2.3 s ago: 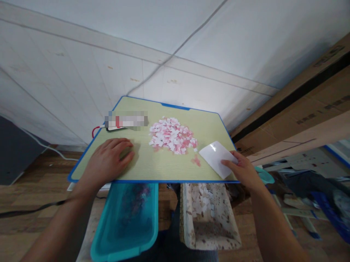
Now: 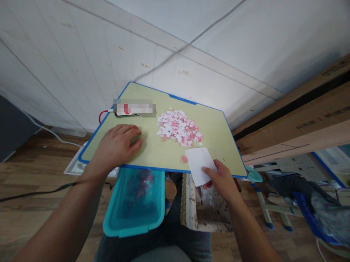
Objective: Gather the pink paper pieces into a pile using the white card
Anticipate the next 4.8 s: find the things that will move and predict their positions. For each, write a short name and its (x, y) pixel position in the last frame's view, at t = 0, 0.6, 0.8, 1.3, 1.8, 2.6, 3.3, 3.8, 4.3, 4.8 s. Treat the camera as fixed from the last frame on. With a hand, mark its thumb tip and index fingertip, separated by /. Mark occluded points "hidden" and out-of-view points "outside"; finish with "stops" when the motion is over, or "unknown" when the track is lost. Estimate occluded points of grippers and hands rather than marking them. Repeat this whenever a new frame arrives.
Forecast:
white card: (201, 165) (183, 164) (177, 165) (165, 177) (197, 187) (222, 188) (218, 159) (219, 144) (220, 131) (217, 136)
left hand: (141, 141)/(142, 134) (135, 140)/(141, 134) (132, 139)/(140, 133) (132, 139)/(139, 135) (133, 140)/(139, 136) (135, 139)/(139, 136) (169, 176)/(170, 168) (185, 136)/(181, 137) (163, 118)/(158, 122) (160, 123)/(153, 127)
right hand: (203, 167)/(206, 166) (184, 166)/(189, 165) (178, 167)/(183, 166) (172, 178)/(174, 174) (203, 195)/(202, 186) (227, 196)/(226, 187) (225, 164)/(221, 157) (226, 147)/(224, 144) (224, 132)/(222, 130) (221, 139)/(219, 135)

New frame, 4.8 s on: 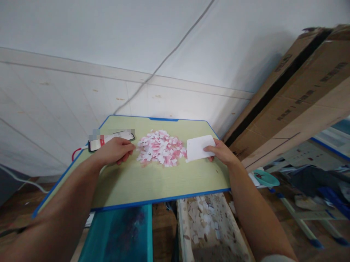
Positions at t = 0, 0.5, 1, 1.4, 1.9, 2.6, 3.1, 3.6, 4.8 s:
white card: (201, 148) (203, 141) (203, 141) (202, 142) (201, 143) (204, 142) (202, 141) (200, 143) (204, 148)

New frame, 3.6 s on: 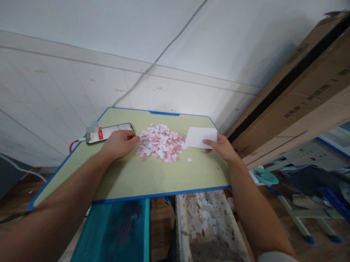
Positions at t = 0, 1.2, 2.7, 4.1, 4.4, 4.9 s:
white card: (201, 138) (205, 144) (212, 155) (194, 145) (159, 135) (157, 136)
small clump of white paper pieces: (190, 159) (190, 161) (199, 177) hidden hidden hidden
left hand: (138, 138)/(133, 145) (138, 137)/(132, 145) (138, 138)/(134, 144) (138, 137)/(133, 144) (136, 136)/(132, 143) (130, 131)/(129, 137)
right hand: (205, 142)/(205, 139) (209, 146)/(208, 143) (217, 163)/(214, 157) (199, 150)/(196, 144) (164, 137)/(163, 132) (158, 140)/(161, 133)

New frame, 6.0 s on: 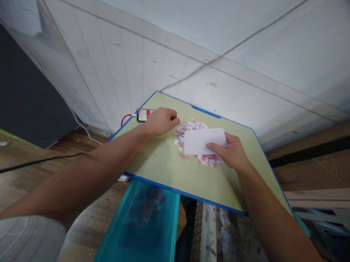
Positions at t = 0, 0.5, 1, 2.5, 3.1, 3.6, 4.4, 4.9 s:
white card: (205, 141) (201, 141) (205, 143) (218, 172) (214, 172) (210, 173) (211, 168) (212, 167)
left hand: (177, 120)/(173, 125) (177, 120)/(173, 125) (178, 129)/(173, 133) (182, 135)/(178, 137) stops
right hand: (207, 145)/(208, 139) (205, 148)/(205, 144) (208, 147)/(208, 142) (220, 182)/(220, 175) (217, 182)/(216, 179) (213, 182)/(212, 180) (214, 177)/(212, 174) (213, 174)/(211, 169)

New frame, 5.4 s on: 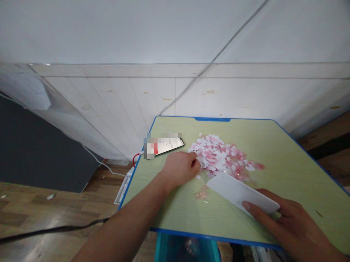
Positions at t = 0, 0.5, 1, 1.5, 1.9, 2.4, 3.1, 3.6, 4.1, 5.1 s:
white card: (242, 195) (243, 195) (241, 194) (238, 198) (238, 199) (228, 201) (216, 200) (215, 223) (215, 237) (267, 194)
small clump of pink paper pieces: (202, 194) (202, 194) (202, 194) (202, 194) (202, 194) (202, 194) (192, 203) (192, 230) (196, 251) hidden
right hand: (246, 207)/(240, 195) (249, 208)/(242, 196) (246, 208)/(242, 199) (246, 212)/(239, 201) (245, 213)/(242, 207) (237, 217)/(233, 199) (226, 216)/(222, 205) (226, 244)/(219, 223) outside/(218, 235) (278, 209)/(270, 196)

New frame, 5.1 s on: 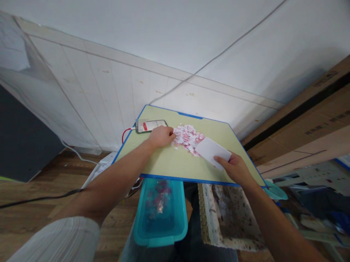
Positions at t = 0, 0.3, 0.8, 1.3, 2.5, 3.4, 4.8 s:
white card: (213, 153) (215, 151) (215, 149) (214, 148) (203, 160) (210, 164) (241, 175)
small clump of white paper pieces: hidden hidden hidden hidden (184, 163) (190, 166) (215, 168)
right hand: (216, 157)/(215, 155) (219, 155)/(218, 154) (219, 154)/(219, 152) (216, 153)/(215, 151) (209, 164)/(209, 166) (214, 167)/(212, 165) (244, 179)/(242, 174)

